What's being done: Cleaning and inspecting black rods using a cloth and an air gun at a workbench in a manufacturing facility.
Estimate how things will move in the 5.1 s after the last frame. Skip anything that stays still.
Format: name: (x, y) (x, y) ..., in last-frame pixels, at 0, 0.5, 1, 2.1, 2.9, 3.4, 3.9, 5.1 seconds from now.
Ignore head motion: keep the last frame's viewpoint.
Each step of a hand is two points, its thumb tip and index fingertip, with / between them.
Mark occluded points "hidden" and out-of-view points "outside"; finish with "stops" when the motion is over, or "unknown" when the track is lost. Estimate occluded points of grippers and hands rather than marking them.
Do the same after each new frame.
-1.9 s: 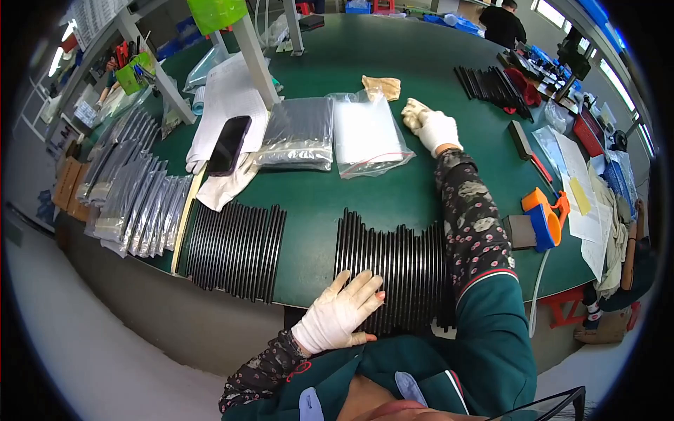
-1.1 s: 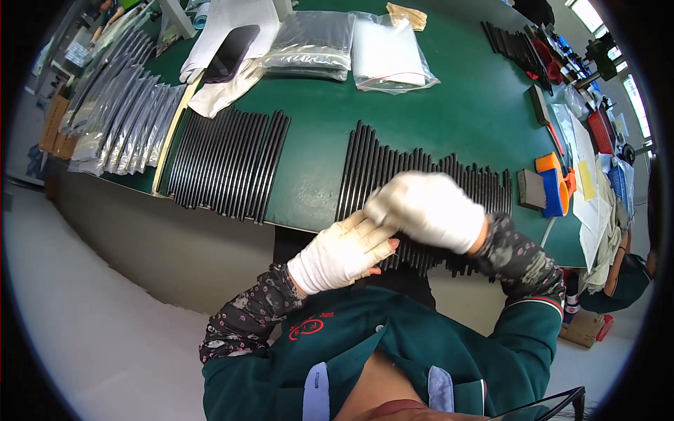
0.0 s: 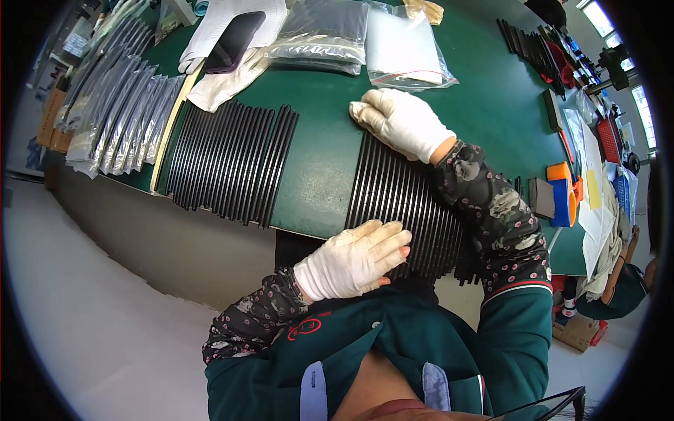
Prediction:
off-white wiping cloth: (363, 115) (420, 107) (359, 227) (335, 223) (432, 108) (355, 243) (347, 155) (361, 120)
batch of black rods: (427, 210) (432, 214) (435, 211) (429, 207) (431, 213) (414, 201) (408, 208) (408, 208)
left hand: (384, 280)/(405, 250) (380, 297)/(418, 271) (376, 286)/(403, 269) (383, 286)/(402, 275) (383, 292)/(422, 257) (363, 285)/(395, 270) (370, 282)/(400, 273) (358, 296)/(396, 277)
right hand: (354, 109)/(368, 117) (410, 126)/(413, 95) (369, 211)/(371, 204) (343, 203)/(343, 199) (422, 108)/(430, 103) (368, 249)/(364, 239) (345, 189)/(346, 185) (356, 121)/(367, 111)

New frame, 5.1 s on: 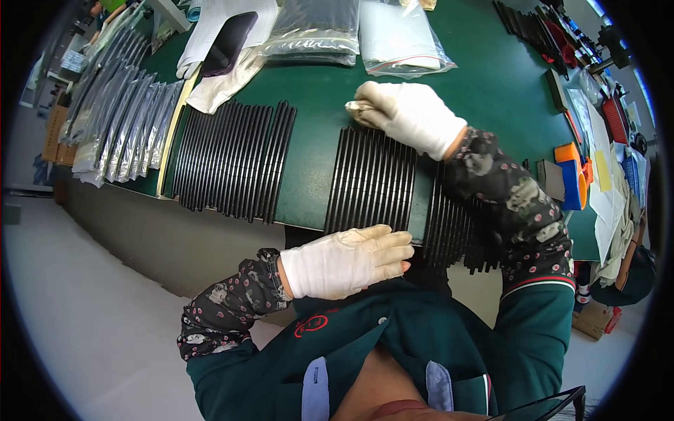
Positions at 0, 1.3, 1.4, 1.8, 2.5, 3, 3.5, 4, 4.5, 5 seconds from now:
off-white wiping cloth: (360, 111) (328, 214) (328, 187) (350, 101) (468, 87) (385, 243) (389, 121) (367, 231) (405, 127) (385, 234)
batch of black rods: (413, 197) (409, 193) (403, 192) (403, 192) (431, 200) (420, 195) stops
left hand: (368, 288)/(405, 267) (354, 279)/(392, 265) (355, 279)/(393, 268) (356, 278)/(394, 266) (435, 296)/(478, 261) (398, 295)/(438, 279) (400, 283)/(440, 271) (399, 283)/(437, 272) (403, 279)/(438, 250) (394, 296)/(429, 263)
right hand: (356, 111)/(366, 101) (333, 215)/(345, 207) (331, 174)/(343, 169) (336, 107)/(347, 104) (461, 70)/(460, 62) (393, 231)/(403, 227) (378, 123)/(391, 121) (366, 219)/(380, 208) (396, 123)/(398, 115) (387, 222)/(401, 217)

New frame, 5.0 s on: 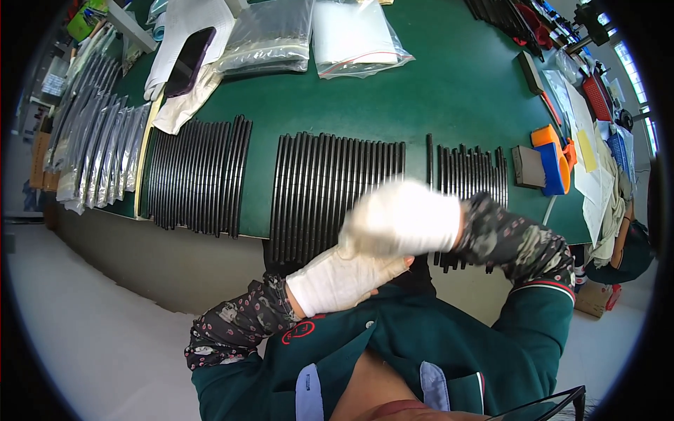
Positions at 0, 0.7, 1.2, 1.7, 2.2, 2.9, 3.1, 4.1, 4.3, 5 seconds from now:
off-white wiping cloth: (352, 238) (344, 233) (465, 78) (447, 133) (375, 219) (367, 219) (396, 106) (416, 110) (395, 210) (492, 81)
batch of black rods: (377, 196) (380, 197) (391, 200) (389, 199) (381, 200) (381, 200) (381, 200) (381, 200) (381, 200) (405, 199)
left hand: (371, 298)/(403, 263) (373, 296)/(409, 262) (432, 292)/(474, 248) (401, 304)/(448, 270) (401, 291)/(442, 269) (413, 284)/(438, 271) (407, 286)/(440, 269) (395, 293)/(438, 261) (395, 297)/(440, 263) (427, 297)/(474, 255)
right hand: (352, 225)/(367, 219) (338, 214)/(354, 204) (456, 58)/(458, 52) (440, 127)/(444, 128) (374, 219)/(399, 216) (369, 226)/(383, 213) (390, 107)/(398, 102) (409, 108)/(423, 110) (391, 187)/(406, 179) (487, 69)/(487, 79)

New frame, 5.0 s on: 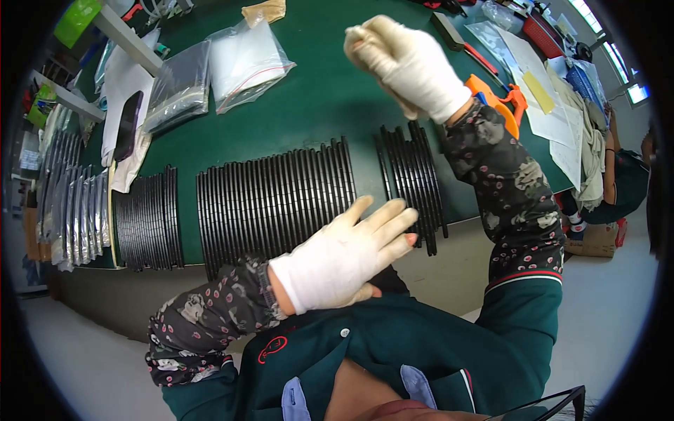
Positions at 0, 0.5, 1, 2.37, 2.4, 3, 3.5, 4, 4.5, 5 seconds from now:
off-white wiping cloth: (365, 53) (428, 92) (353, 131) (316, 110) (311, 124) (320, 125) (412, 145) (376, 217) (370, 283) (384, 222)
batch of black rods: (311, 202) (309, 199) (301, 207) (303, 205) (303, 205) (303, 205) (308, 220) stops
left hand: (370, 293)/(408, 240) (390, 266)/(423, 219) (402, 266)/(428, 231) (386, 288)/(428, 255) (385, 287)/(427, 254) (387, 295)/(427, 259) (377, 164)/(406, 149) (388, 165)/(408, 146) (401, 164)/(420, 143) (408, 163)/(429, 143)
right hand: (351, 43)/(364, 53) (419, 80)/(424, 77) (345, 137)/(348, 128) (306, 142)/(319, 134) (304, 131)/(318, 123) (312, 129)/(327, 123) (406, 149)/(405, 129) (379, 221)/(371, 213) (378, 287)/(367, 281) (391, 224)/(387, 217)

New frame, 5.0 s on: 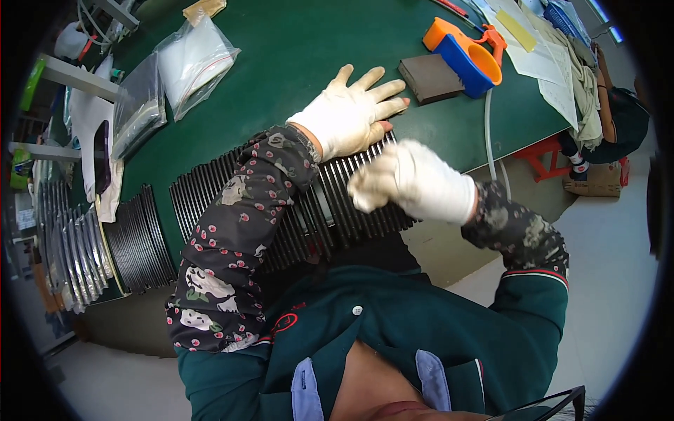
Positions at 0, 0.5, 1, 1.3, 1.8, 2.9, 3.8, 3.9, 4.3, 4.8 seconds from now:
off-white wiping cloth: (366, 193) (399, 247) (385, 170) (398, 165) (349, 154) (315, 197) (279, 175) (303, 254) (313, 292) (287, 225)
left hand: (384, 123)/(403, 98) (388, 125)/(410, 98) (392, 123)/(412, 99) (394, 119)/(412, 95) (347, 135)/(381, 98) (370, 130)/(390, 102) (307, 140)/(329, 102) (307, 138)/(328, 102) (324, 133)/(341, 98) (331, 130)/(347, 94)
right hand: (375, 193)/(368, 187) (411, 247)/(395, 246) (396, 174)/(382, 166) (410, 173)/(393, 160) (359, 169)/(350, 147) (330, 197)/(317, 197) (293, 189)/(280, 183) (317, 259)/(313, 258) (315, 298)/(318, 293) (298, 225)/(285, 224)

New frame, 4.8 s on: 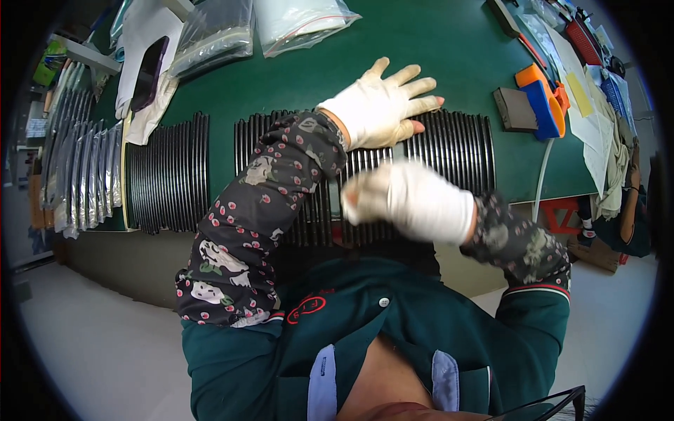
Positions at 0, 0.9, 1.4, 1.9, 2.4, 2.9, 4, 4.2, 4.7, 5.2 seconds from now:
off-white wiping cloth: (357, 202) (343, 243) (311, 178) (336, 274) (369, 202) (307, 278) (289, 206) (291, 208) (378, 151) (303, 248)
left hand: (414, 127)/(438, 100) (353, 128)/(379, 96) (364, 124)/(391, 92) (369, 127)/(395, 94) (325, 110)/(361, 67) (312, 131)/(340, 98) (316, 130)/(344, 97) (309, 130)/(339, 96) (326, 163)/(356, 121) (314, 142)/(337, 106)
right hand: (369, 206)/(355, 201) (356, 251)/(354, 244) (318, 200)/(309, 196) (349, 278)/(340, 270) (373, 219)/(361, 201) (321, 277)/(313, 272) (297, 219)/(285, 212) (311, 241)/(306, 234) (372, 166)/(358, 140) (317, 258)/(309, 252)

